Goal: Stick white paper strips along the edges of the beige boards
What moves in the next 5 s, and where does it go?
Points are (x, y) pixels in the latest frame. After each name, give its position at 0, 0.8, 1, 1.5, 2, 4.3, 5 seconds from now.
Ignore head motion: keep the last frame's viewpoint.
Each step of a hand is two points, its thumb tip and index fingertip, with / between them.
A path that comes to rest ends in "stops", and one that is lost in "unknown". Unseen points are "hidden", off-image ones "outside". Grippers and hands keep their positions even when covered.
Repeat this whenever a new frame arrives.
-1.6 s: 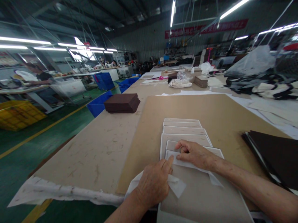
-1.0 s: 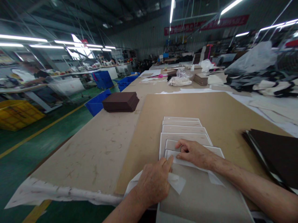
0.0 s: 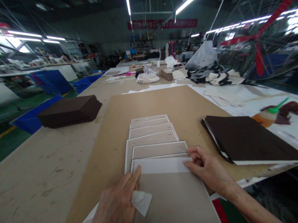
bunch of white paper strips: (140, 202) (140, 201) (139, 201) (139, 196) (128, 187) (124, 184) (125, 202)
beige board with brown back: (170, 195) (170, 195) (170, 195) (170, 195) (176, 206) (253, 138) (297, 182)
beige board with brown back: (159, 151) (159, 151) (159, 151) (159, 151) (159, 151) (159, 151) (167, 184)
white paper strip: (163, 165) (162, 164) (162, 165) (162, 165) (169, 170) (234, 120) (231, 124)
left hand: (132, 189)/(140, 168) (131, 187)/(140, 168) (132, 187)/(140, 168) (131, 190)/(139, 168) (131, 179)/(136, 165) (127, 178)/(134, 170) (126, 198)/(135, 188)
right hand: (187, 162)/(188, 154) (182, 164)/(176, 151) (161, 216)/(156, 169) outside/(182, 192) outside (279, 156)/(261, 142) (200, 189)/(193, 167)

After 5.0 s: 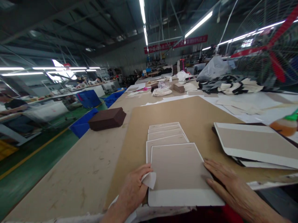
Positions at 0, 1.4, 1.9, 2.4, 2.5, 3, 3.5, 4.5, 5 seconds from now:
bunch of white paper strips: (148, 181) (133, 196) (148, 193) (161, 192) (159, 191) (147, 188) (146, 184) (110, 219) (113, 213)
beige board with brown back: (179, 173) (174, 189) (176, 184) stops
white paper strip: hidden hidden (151, 189) (172, 169) (181, 165) (183, 203) (175, 167) (166, 163) (169, 160)
left hand: (149, 178)/(155, 173) (145, 172)/(148, 177) (155, 168)/(154, 170) (174, 184)/(170, 185) (174, 196)/(169, 198) (162, 186)/(158, 197) (143, 184)/(150, 180) (146, 188)/(150, 167) (146, 185)/(151, 167)
right hand: (209, 183)/(203, 165) (206, 172)/(201, 159) (174, 170)/(170, 169) (181, 151)/(179, 155) (194, 137)/(193, 140) (163, 194)/(170, 192) (162, 160)/(168, 166) (154, 158)/(159, 161) (177, 159)/(177, 158)

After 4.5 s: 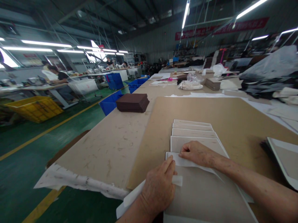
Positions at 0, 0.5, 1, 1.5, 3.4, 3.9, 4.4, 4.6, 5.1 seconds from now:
bunch of white paper strips: (133, 197) (136, 193) (176, 179) (176, 180) hidden hidden (165, 165) (166, 168) (166, 179)
beige board with brown back: (203, 192) (203, 192) (203, 192) (203, 192) outside outside outside stops
beige board with brown back: (196, 142) (196, 142) (196, 142) (196, 142) (196, 142) (196, 142) (199, 166) (201, 166) (207, 172)
left hand: (169, 183)/(174, 162) (169, 179)/(175, 163) (167, 177)/(175, 162) (167, 176)/(175, 162) unknown
right hand: (182, 155)/(185, 159) (212, 166)/(210, 164) (223, 164)/(222, 159) (222, 162)/(221, 154) outside outside (244, 195)/(236, 178) (242, 198)/(233, 180) (257, 217)/(245, 190)

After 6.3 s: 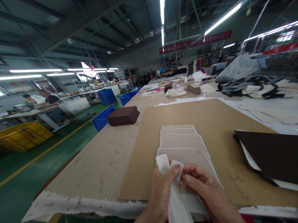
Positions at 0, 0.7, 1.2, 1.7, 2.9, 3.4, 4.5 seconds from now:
bunch of white paper strips: (170, 189) (172, 196) (130, 181) (133, 181) (134, 179) (136, 176) (161, 173)
white paper strip: (178, 192) (186, 191) (204, 163) (178, 153) (180, 152) (180, 152) (178, 150)
left hand: (179, 167)/(175, 166) (180, 167)/(172, 173) (158, 171)/(164, 170) (158, 174)/(164, 171) (161, 168)/(164, 156) (160, 168)/(164, 156) (158, 169)/(164, 156)
right hand: (186, 175)/(182, 173) (186, 177)/(186, 184) (194, 153)/(197, 159) (170, 149)/(172, 150) (187, 152)/(184, 149) (197, 152)/(198, 148) (175, 174)/(175, 154)

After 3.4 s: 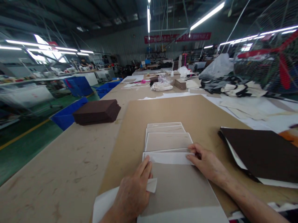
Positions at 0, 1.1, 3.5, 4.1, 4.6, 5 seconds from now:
bunch of white paper strips: (112, 198) (147, 186) hidden (140, 187) outside (152, 212)
beige board with brown back: (178, 187) (178, 187) (262, 144) (246, 145) stops
beige board with brown back: (169, 142) (169, 142) (169, 142) (172, 164) (174, 190) (180, 185)
white paper strip: (170, 158) (167, 156) (254, 131) (242, 129) stops
right hand: (189, 155)/(189, 151) (166, 190)/(164, 160) (295, 173)/(284, 154) (207, 186)/(201, 170) unknown

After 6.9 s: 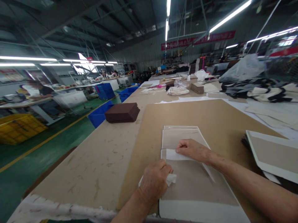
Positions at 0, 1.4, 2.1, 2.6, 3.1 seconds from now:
white paper strip: (192, 159) (187, 156) (185, 154) stops
left hand: (166, 175)/(171, 175) (168, 170)/(170, 160) (166, 169)/(168, 159) stops
right hand: (178, 151)/(179, 153) (178, 152)/(178, 151) (205, 154)/(205, 150) (205, 154)/(206, 148) (205, 151)/(206, 146)

